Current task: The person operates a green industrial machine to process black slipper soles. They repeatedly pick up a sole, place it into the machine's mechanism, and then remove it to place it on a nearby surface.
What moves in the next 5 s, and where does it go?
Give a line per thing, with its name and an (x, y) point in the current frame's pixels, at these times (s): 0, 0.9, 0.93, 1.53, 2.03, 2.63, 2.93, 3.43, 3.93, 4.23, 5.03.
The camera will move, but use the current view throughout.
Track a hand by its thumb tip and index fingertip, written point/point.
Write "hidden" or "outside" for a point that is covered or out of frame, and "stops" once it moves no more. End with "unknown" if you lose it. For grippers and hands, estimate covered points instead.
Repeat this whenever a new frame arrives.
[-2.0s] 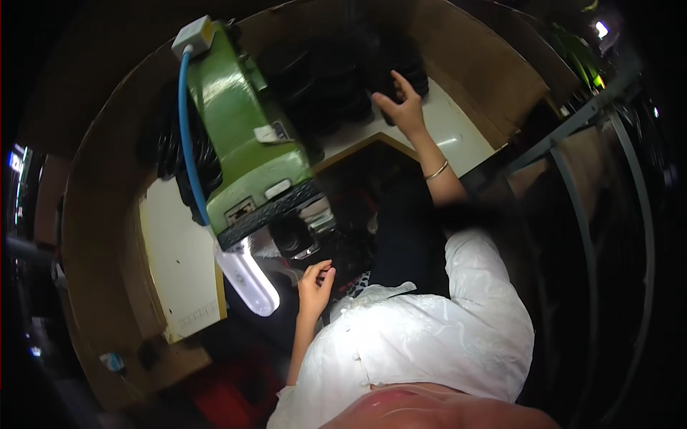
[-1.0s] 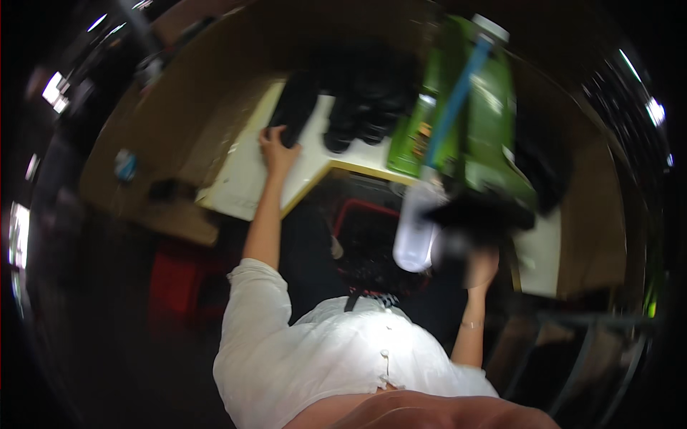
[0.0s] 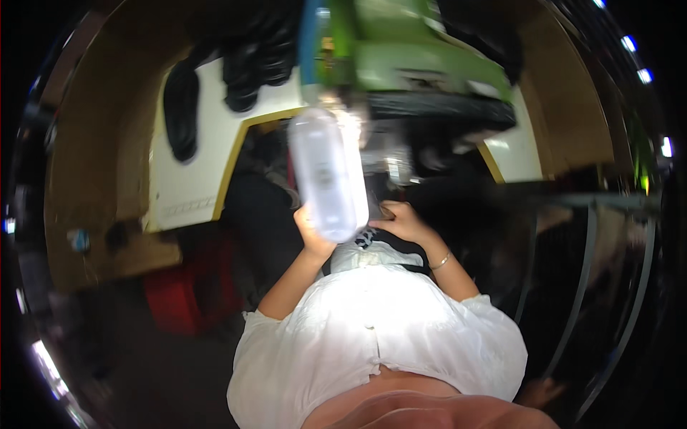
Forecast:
black slipper sole: (370, 198) (370, 209) (369, 206) (406, 207) (373, 202) (366, 212) (387, 214) (434, 192) (362, 208) (325, 218) (497, 181)
left hand: (341, 206)/(337, 191) (364, 211)/(355, 201) (365, 206)/(356, 197) (349, 192)/(341, 174) (271, 203)/(268, 189) (335, 227)/(329, 221) (358, 183)/(358, 188) (342, 203)/(343, 188) (280, 218)/(282, 202) (269, 212)/(272, 201) (351, 214)/(351, 204)
right hand: (372, 228)/(374, 214) (370, 199)/(365, 203) (373, 199)/(365, 200) (436, 219)/(431, 202) (456, 159)/(437, 148) (365, 187)/(359, 184) (377, 215)/(370, 197) (475, 186)/(468, 170) (431, 163)/(419, 152) (377, 191)/(369, 168) (504, 155)/(502, 144)

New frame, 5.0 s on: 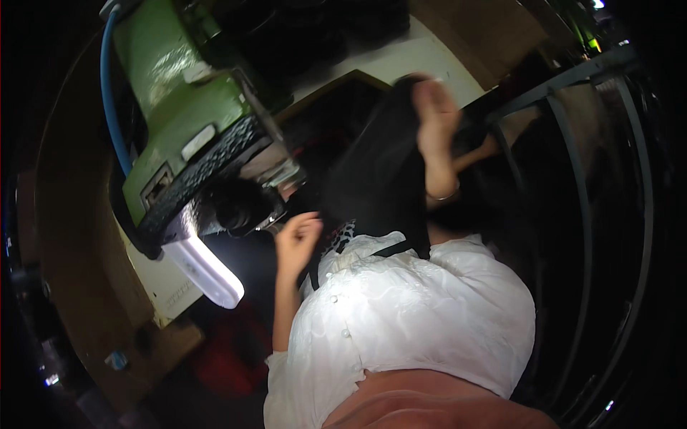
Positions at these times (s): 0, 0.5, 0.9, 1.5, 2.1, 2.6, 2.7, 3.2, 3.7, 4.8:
black slipper sole: (376, 150) (375, 83) stops
black slipper sole: hidden (126, 199) (152, 250) (353, 208) (353, 194) (321, 222) (321, 219) (357, 218) (339, 197) (315, 218)
left hand: (315, 226)/(312, 217) (150, 215)/(140, 225) (155, 281)/(140, 300) (317, 195)/(319, 192) (271, 238)/(266, 220) (292, 258)/(289, 246) (312, 251)/(305, 240) (300, 211)/(307, 214) (276, 245)/(268, 230) (269, 234)/(253, 234)
right hand: (415, 99)/(409, 88) (449, 91)/(459, 84) (390, 113)/(386, 102) (346, 248)/(338, 234) (412, 122)/(390, 112) (323, 189)/(304, 192) (308, 200)/(299, 200) (390, 219)/(377, 211) (372, 102)/(361, 92) (332, 186)/(315, 171)

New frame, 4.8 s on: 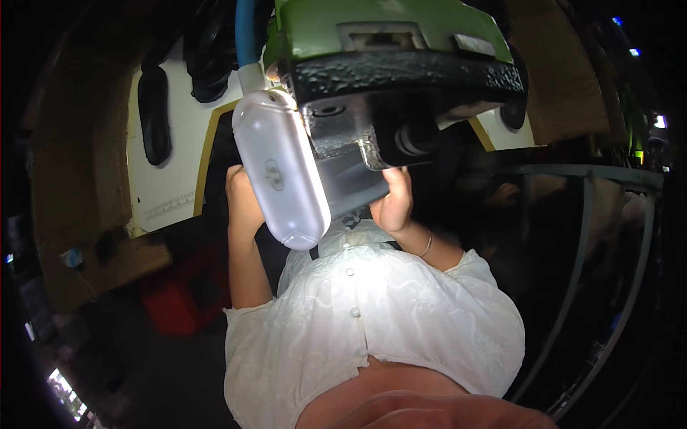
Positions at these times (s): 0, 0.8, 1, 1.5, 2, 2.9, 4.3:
black slipper sole: (341, 184) (438, 107) outside (513, 86) stops
black slipper sole: (155, 115) (155, 115) (155, 115) hidden hidden (363, 186) (366, 178)
left hand: (297, 181)/(279, 175) (348, 194)/(344, 192) (308, 180)/(305, 178) (159, 135)/(145, 137) (161, 173)/(147, 171) (313, 153)/(316, 156) (355, 156)/(351, 165)
right hand: (391, 161)/(376, 139) (511, 102)/(510, 86) (550, 63)/(563, 56) (386, 87)/(381, 72) (365, 151)/(367, 121) (405, 202)/(401, 190) (364, 201)/(351, 168)

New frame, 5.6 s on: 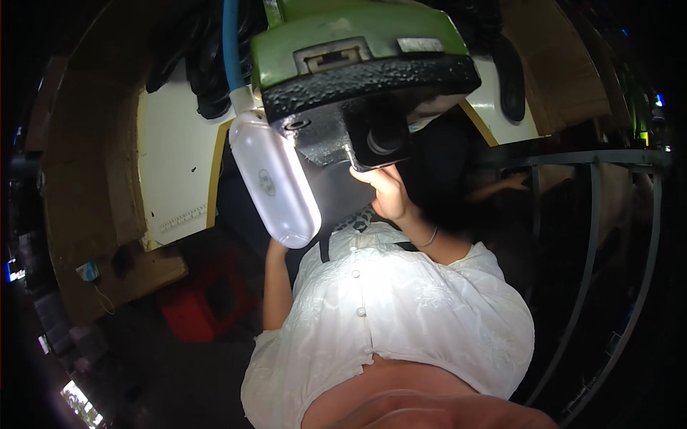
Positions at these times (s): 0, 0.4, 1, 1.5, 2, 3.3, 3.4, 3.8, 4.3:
black slipper sole: (335, 193) (348, 185) (400, 195) (418, 130) (512, 67) (517, 77) stops
black slipper sole: hidden hidden hidden hidden hidden (427, 162) (431, 161) (351, 192) (354, 191)
left hand: (299, 211)/(299, 202) (357, 182)/(353, 171) (352, 173)/(358, 169) (374, 188)/(381, 163) (305, 157)/(296, 145) (362, 189)/(358, 178) (357, 178)/(353, 168) (276, 209)/(275, 196) (351, 205)/(347, 188)
right hand: (358, 171)/(350, 146) (344, 190)/(338, 162) (452, 196)/(439, 187) (392, 157)/(391, 142) (499, 100)/(514, 95) (509, 135)/(491, 116) (509, 141)/(491, 121) (432, 164)/(406, 143) (356, 170)/(352, 164)

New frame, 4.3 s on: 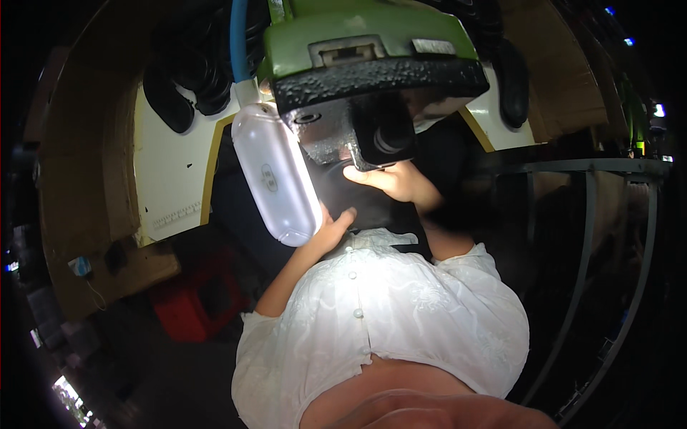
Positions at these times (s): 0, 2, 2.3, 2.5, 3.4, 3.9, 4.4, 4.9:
black slipper sole: (349, 193) (330, 196) (354, 195) (376, 203) (533, 124) (507, 104) (493, 117) (493, 117)
black slipper sole: (167, 97) (167, 97) (167, 97) (167, 97) (167, 97) (167, 97) (145, 118) (264, 199)
left hand: (345, 207)/(342, 190) (279, 186)/(283, 182) (349, 210)/(342, 200) (376, 216)/(370, 207) (304, 186)/(303, 181) (201, 93)/(170, 94) (189, 132)/(170, 131) (221, 212)/(205, 206)
right hand: (352, 172)/(349, 166) (367, 172)/(368, 141) (349, 177)/(350, 122) (342, 181)/(335, 145) (520, 162)/(527, 159) (519, 140)/(534, 138) (500, 129)/(505, 121) (365, 188)/(366, 151)

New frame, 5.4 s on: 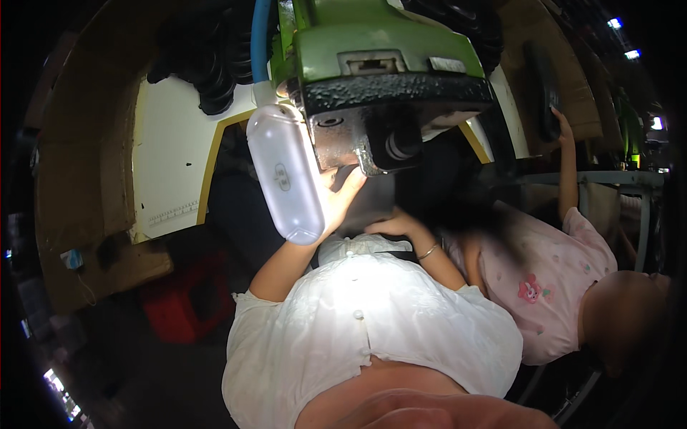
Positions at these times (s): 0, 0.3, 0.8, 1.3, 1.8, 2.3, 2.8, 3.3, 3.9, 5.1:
black slipper sole: (367, 202) (395, 184) (342, 198) (374, 212) (400, 174) (331, 193) (384, 188) (331, 199) hidden hidden
left hand: (357, 174)/(357, 178) (333, 189)/(335, 180) (275, 217)/(278, 207) (353, 178)/(351, 172) (332, 192)/(334, 180) (237, 211)/(232, 198) (350, 189)/(330, 177) (297, 196)/(276, 184) (356, 211)/(349, 207) (192, 102)/(177, 104)
right hand: (371, 231)/(365, 216) (468, 155)/(459, 144) (402, 173)/(380, 152) (362, 191)/(355, 164) (472, 135)/(467, 124) (407, 155)/(386, 144) (440, 146)/(422, 129) (370, 181)/(358, 154) (439, 132)/(434, 121) (395, 135)/(392, 124)

